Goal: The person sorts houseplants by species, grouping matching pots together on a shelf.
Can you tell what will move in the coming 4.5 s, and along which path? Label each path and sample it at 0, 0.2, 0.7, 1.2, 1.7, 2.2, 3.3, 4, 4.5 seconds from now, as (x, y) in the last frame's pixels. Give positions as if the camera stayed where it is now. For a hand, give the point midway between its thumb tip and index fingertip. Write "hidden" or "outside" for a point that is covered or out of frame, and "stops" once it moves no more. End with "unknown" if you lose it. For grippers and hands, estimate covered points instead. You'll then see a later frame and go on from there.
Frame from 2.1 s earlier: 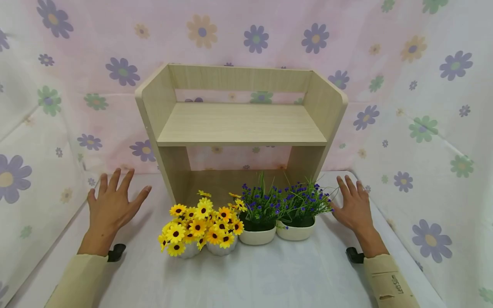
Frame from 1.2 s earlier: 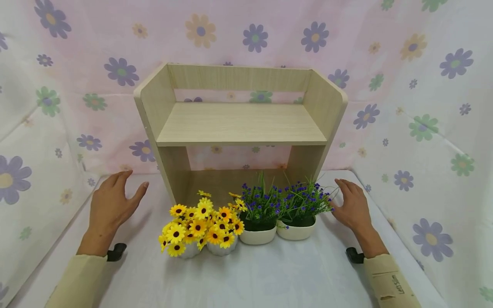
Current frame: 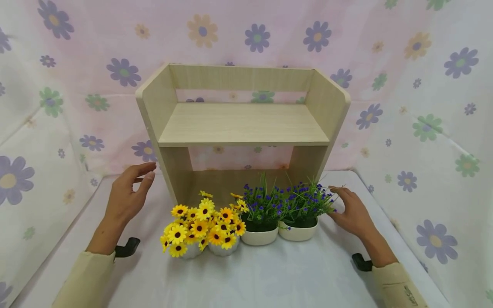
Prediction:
purple-flowered plant in oval cream pot: (300, 216) (300, 216) (300, 216) (300, 216) (300, 216) (300, 216) (306, 210) (314, 199) (318, 190)
left hand: (149, 169) (154, 169) (163, 170) stops
right hand: (323, 199) (318, 202) (314, 208) (310, 218) (303, 219) (301, 218) (307, 214) (314, 208) (320, 200)

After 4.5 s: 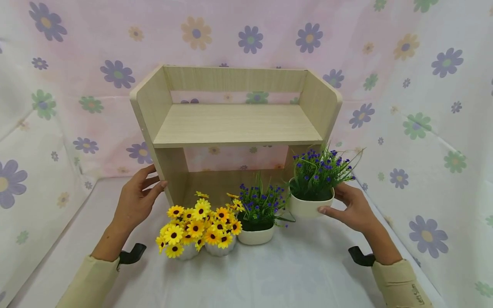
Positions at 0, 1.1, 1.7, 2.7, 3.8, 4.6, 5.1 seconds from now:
purple-flowered plant in oval cream pot: (313, 188) (319, 152) (319, 123) (297, 101) (292, 95) stops
right hand: (315, 198) (323, 171) (320, 142) (303, 117) (301, 109) (304, 121) (312, 156)

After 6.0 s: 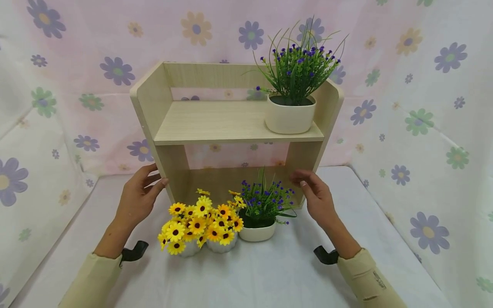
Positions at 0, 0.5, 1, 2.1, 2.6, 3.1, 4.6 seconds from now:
purple-flowered plant in oval cream pot: (259, 215) (259, 215) (259, 215) (260, 215) (263, 207) (266, 198) (238, 134)
right hand: (292, 177) (281, 198) (266, 220) (255, 217) (260, 209) (264, 202) (245, 142)

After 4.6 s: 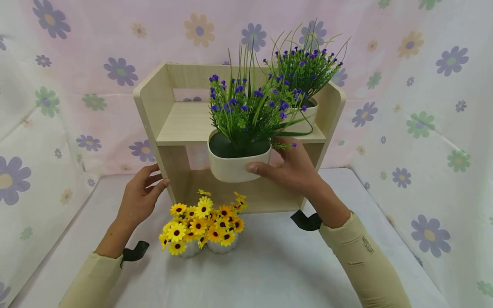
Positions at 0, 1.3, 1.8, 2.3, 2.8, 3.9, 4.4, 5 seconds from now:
purple-flowered plant in oval cream pot: (241, 135) (207, 96) (196, 92) (190, 89) stops
right hand: (247, 143) (211, 115) (203, 105) (199, 103) (202, 105) (231, 140) (240, 164) (245, 177)

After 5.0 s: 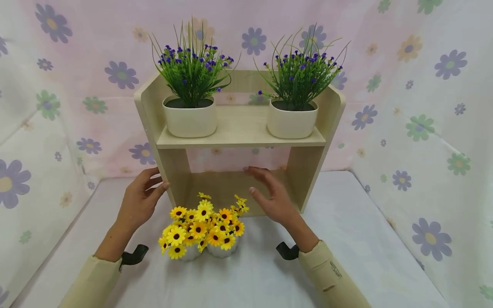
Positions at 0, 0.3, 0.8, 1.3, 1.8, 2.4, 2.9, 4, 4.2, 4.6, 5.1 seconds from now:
yellow daisies in small white pot: (223, 234) (223, 234) (223, 234) (223, 234) (223, 234) (223, 232) (226, 232) (251, 203) (257, 197) (265, 189) (274, 180)
right hand: (245, 179) (243, 187) (236, 206) (230, 230) (219, 233) (216, 236) (219, 232) (245, 200) (249, 197) (259, 189) (269, 182)

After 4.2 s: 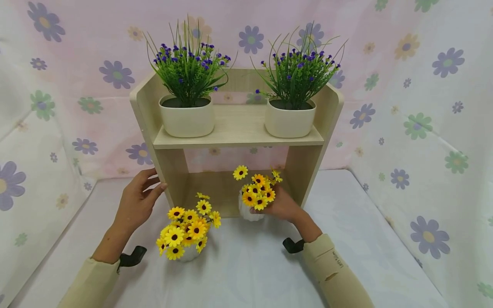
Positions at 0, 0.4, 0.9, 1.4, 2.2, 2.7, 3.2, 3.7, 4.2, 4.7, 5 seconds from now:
yellow daisies in small white pot: (255, 197) (263, 189) (273, 180) stops
right hand: (247, 196) (257, 189) (268, 181) (271, 179) (273, 181) (273, 184) (264, 195) (242, 205) (213, 222) (194, 233) (185, 237)

